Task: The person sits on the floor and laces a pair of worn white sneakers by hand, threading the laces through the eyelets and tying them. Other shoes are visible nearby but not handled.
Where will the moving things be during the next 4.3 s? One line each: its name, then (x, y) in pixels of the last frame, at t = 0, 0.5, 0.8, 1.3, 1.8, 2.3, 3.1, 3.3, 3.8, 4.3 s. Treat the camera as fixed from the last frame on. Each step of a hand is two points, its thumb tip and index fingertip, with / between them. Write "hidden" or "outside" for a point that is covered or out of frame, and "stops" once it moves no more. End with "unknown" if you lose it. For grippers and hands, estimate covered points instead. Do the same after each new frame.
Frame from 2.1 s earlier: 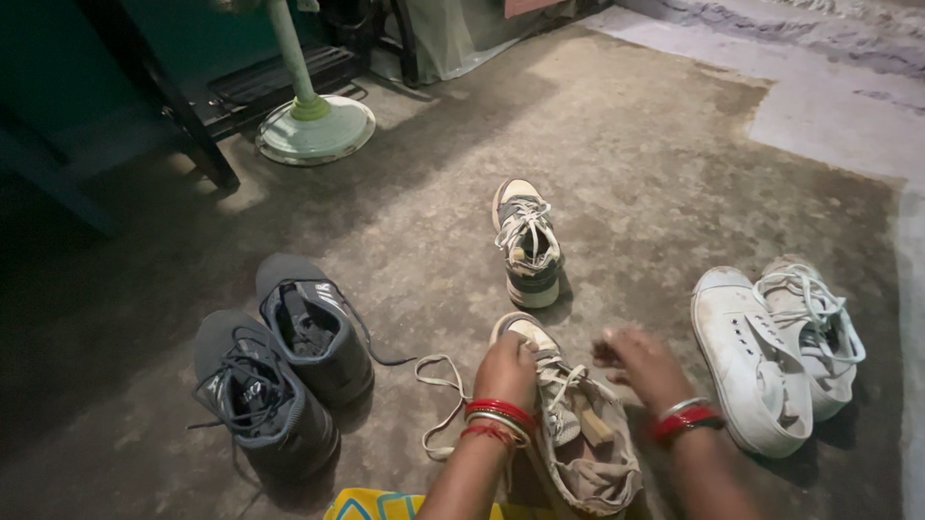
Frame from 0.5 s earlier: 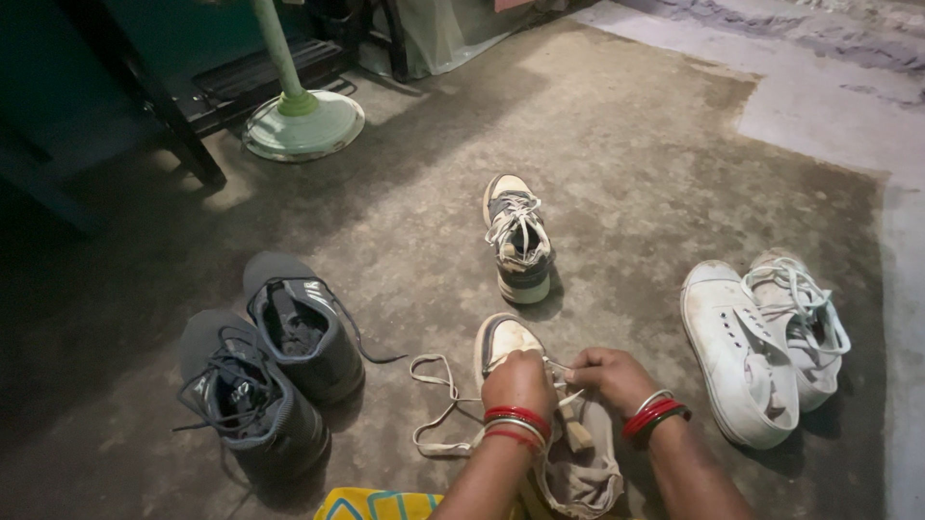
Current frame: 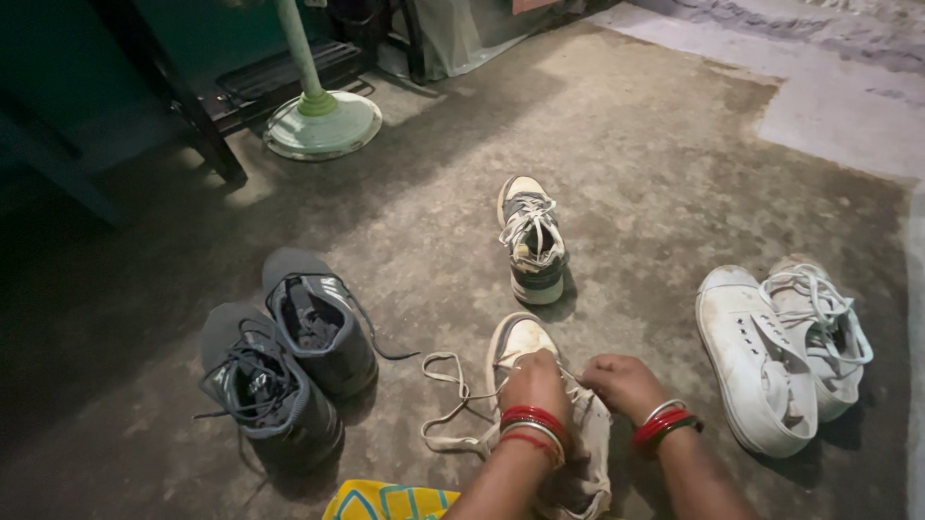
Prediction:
worn white and grey sneaker: (556, 416) (553, 421) (552, 420) (552, 420) (547, 421) (541, 426) (493, 397) (495, 396) (516, 391) (517, 386)
off-white shoelace: (477, 396) (475, 400) (474, 400) (475, 399) (567, 376) (594, 386) (586, 358) (574, 363) (553, 362) (582, 349)
left hand: (554, 390)/(543, 373) (545, 378)/(544, 380) (550, 384)/(546, 382) (552, 379)/(547, 382) (537, 394)/(538, 377) (529, 405)/(506, 350) (451, 384)/(448, 373) (460, 387)/(452, 369) (481, 376)/(480, 357) (483, 373)/(484, 364)
right hand: (583, 373)/(585, 385) (580, 378)/(580, 386) (584, 374)/(577, 379) (574, 381)/(577, 385) (648, 351)/(631, 360) (714, 356)/(733, 346) (723, 358)/(715, 364) (648, 364)/(680, 351) (570, 355)/(570, 358) (665, 361)/(665, 360)

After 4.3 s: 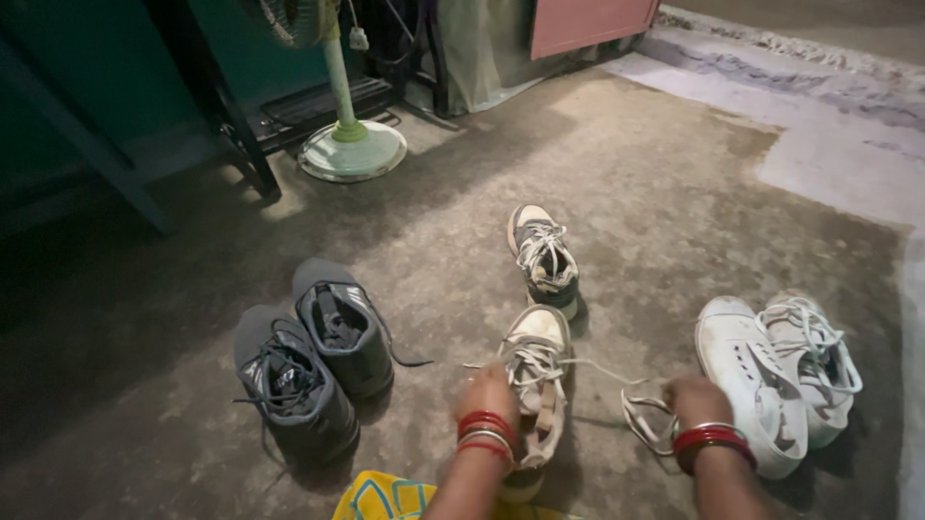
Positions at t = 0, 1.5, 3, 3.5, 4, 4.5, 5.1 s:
worn white and grey sneaker: (532, 397) (550, 412) (551, 412) (548, 410) (594, 446) (591, 443) (587, 447)
off-white shoelace: (596, 367) (614, 361) (596, 404) (595, 403) (599, 404) (601, 407) (586, 407)
left hand: (500, 383)/(501, 375) (513, 335)/(527, 339) (570, 366)/(561, 374) (552, 360)/(530, 356) (574, 428)/(562, 404) (583, 420)/(563, 396) (565, 403)/(559, 407)
right hand: (676, 383)/(677, 383) (716, 372)/(713, 376) (604, 404)/(604, 390) (600, 388)/(599, 387) (612, 382)/(603, 381) (616, 376)/(605, 383) (602, 394)/(601, 401)

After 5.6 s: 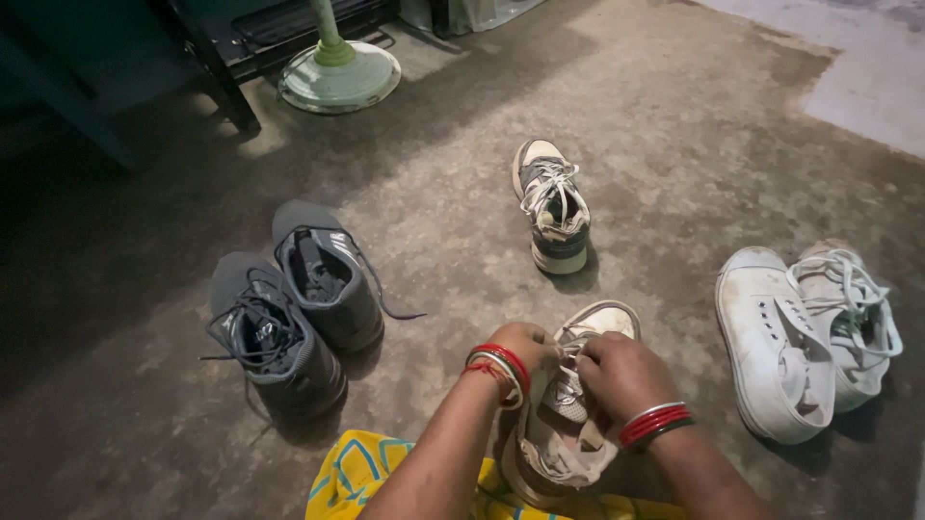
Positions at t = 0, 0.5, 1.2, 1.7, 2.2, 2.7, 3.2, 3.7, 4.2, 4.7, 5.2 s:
worn white and grey sneaker: (575, 400) (571, 405) (568, 403) (574, 402) (582, 402) (577, 399) (578, 393) (585, 392) (565, 374) (578, 376) (579, 375)
off-white shoelace: (574, 355) (569, 353) (546, 336) (569, 363) (545, 341) (558, 360) (565, 359) (559, 354) (559, 334) (584, 347) (605, 350)
left hand: (561, 354)/(554, 359) (565, 354)/(558, 356) (470, 285)/(475, 294) (550, 331)/(542, 323) (458, 284)/(457, 286) (507, 314)/(503, 292) (526, 327)/(512, 320) (480, 319)/(468, 313) (539, 300)/(536, 306) (567, 339)/(571, 339) (590, 339)/(598, 319)
right hand: (583, 358)/(587, 359) (575, 361)/(580, 360) (588, 380)/(596, 363) (596, 374)/(604, 353) (625, 389)/(654, 358) (609, 389)/(636, 390) (614, 376)/(630, 382) (619, 369)/(632, 379) (593, 356)/(617, 360) (626, 354)/(626, 362) (632, 353)/(626, 359)

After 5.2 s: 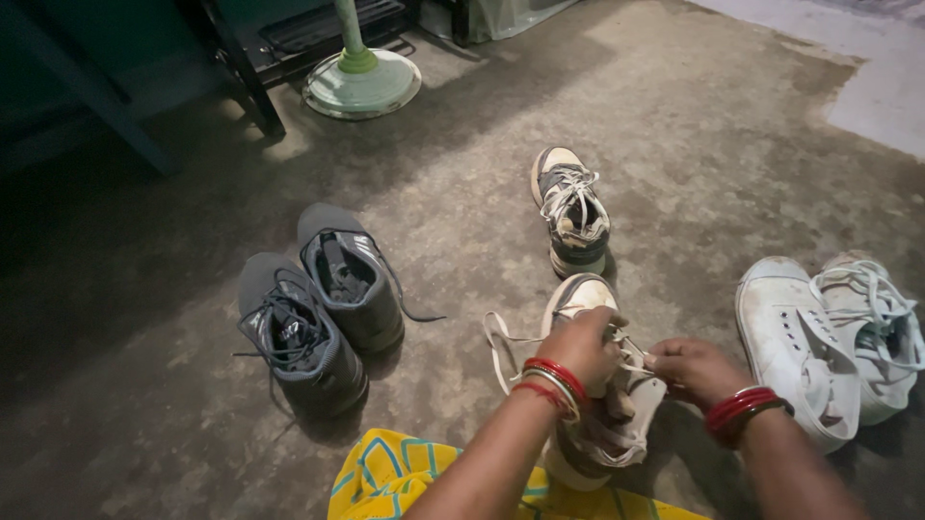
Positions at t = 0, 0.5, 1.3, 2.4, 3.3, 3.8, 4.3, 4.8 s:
off-white shoelace: (624, 355) (521, 349) (519, 353) (519, 366) (623, 353) (643, 343) (621, 350) (624, 356)
left hand: (611, 343)/(618, 324) (625, 364)/(622, 335) (612, 371)/(607, 348) (617, 388)/(606, 361) (599, 368)/(598, 355) (593, 366)/(597, 344) (594, 366)/(599, 347) (580, 345)/(584, 330)
right hand: (651, 360)/(645, 366) (650, 369)/(638, 364) (641, 367)/(627, 362) (640, 369)/(634, 369) (677, 356)/(671, 333) (755, 335)/(757, 332) (652, 354)/(648, 343) (678, 349)/(670, 325)

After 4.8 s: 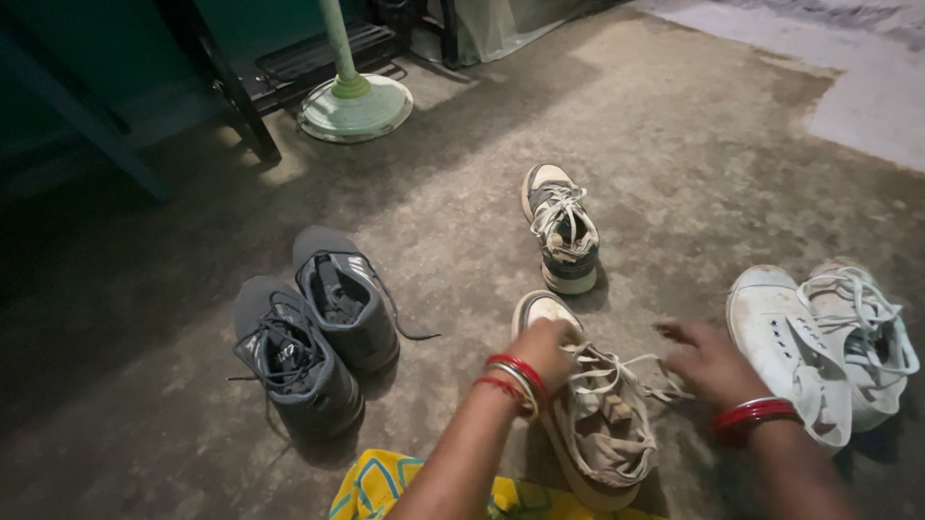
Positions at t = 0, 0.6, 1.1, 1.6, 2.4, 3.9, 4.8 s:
worn white and grey sneaker: (587, 399) (588, 402) (583, 413) (575, 411) (577, 405) (575, 415) (579, 422)
off-white shoelace: (614, 368) (594, 365) (583, 376) (569, 366) (564, 363) (567, 377) (575, 382)
left hand: (570, 359)/(574, 344) (519, 418)/(514, 415) (555, 426)/(535, 418) (560, 392)/(549, 370) (553, 370)/(531, 364) (487, 415)/(489, 418) (531, 344)/(540, 355)
right hand: (668, 360)/(659, 335) (628, 372)/(641, 369) (611, 387)/(615, 350) (576, 389)/(573, 370) (577, 390)/(579, 376) (664, 380)/(672, 388) (655, 339)/(646, 350)

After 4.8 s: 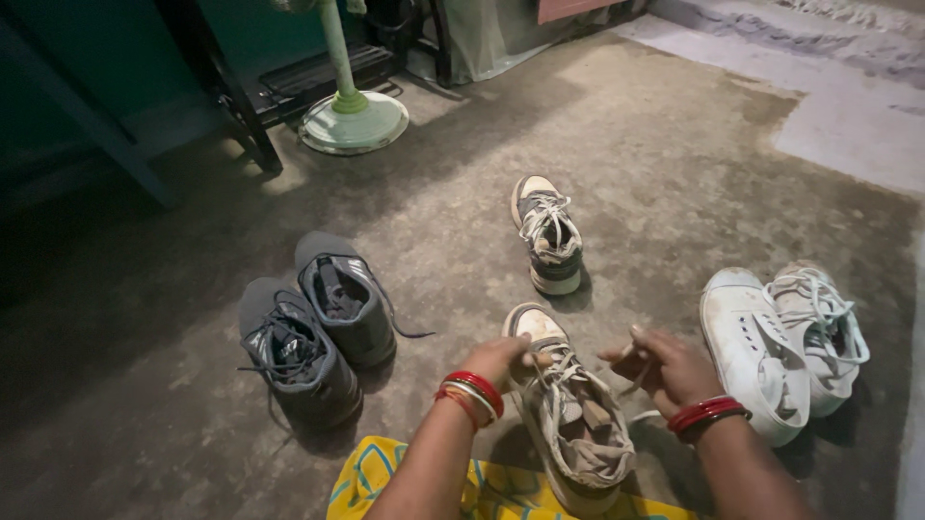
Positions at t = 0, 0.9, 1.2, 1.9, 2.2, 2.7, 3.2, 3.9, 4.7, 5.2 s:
worn white and grey sneaker: (569, 407) (551, 397) (546, 397) (559, 401) stops
off-white shoelace: (567, 373) (557, 361) (553, 358) (586, 372) (614, 361) (613, 358) (619, 347) (610, 359) (562, 373) (558, 367)
left hand: (525, 338)/(534, 349) (529, 371)/(519, 377) (510, 366)/(508, 373) (523, 345)/(509, 340) (621, 370)/(625, 367) (514, 322)/(514, 339) (624, 384)/(624, 375) (542, 326)/(534, 340) (559, 392)/(529, 386) (533, 386)/(533, 389)
right hand: (639, 331)/(631, 342) (601, 352)/(592, 369) (604, 349)/(605, 369) (650, 316)/(631, 321) (668, 304)/(638, 296) (693, 316)/(680, 321) (656, 312)/(644, 327) (680, 325)/(674, 338) (575, 382)/(579, 393) (562, 384)/(568, 383)

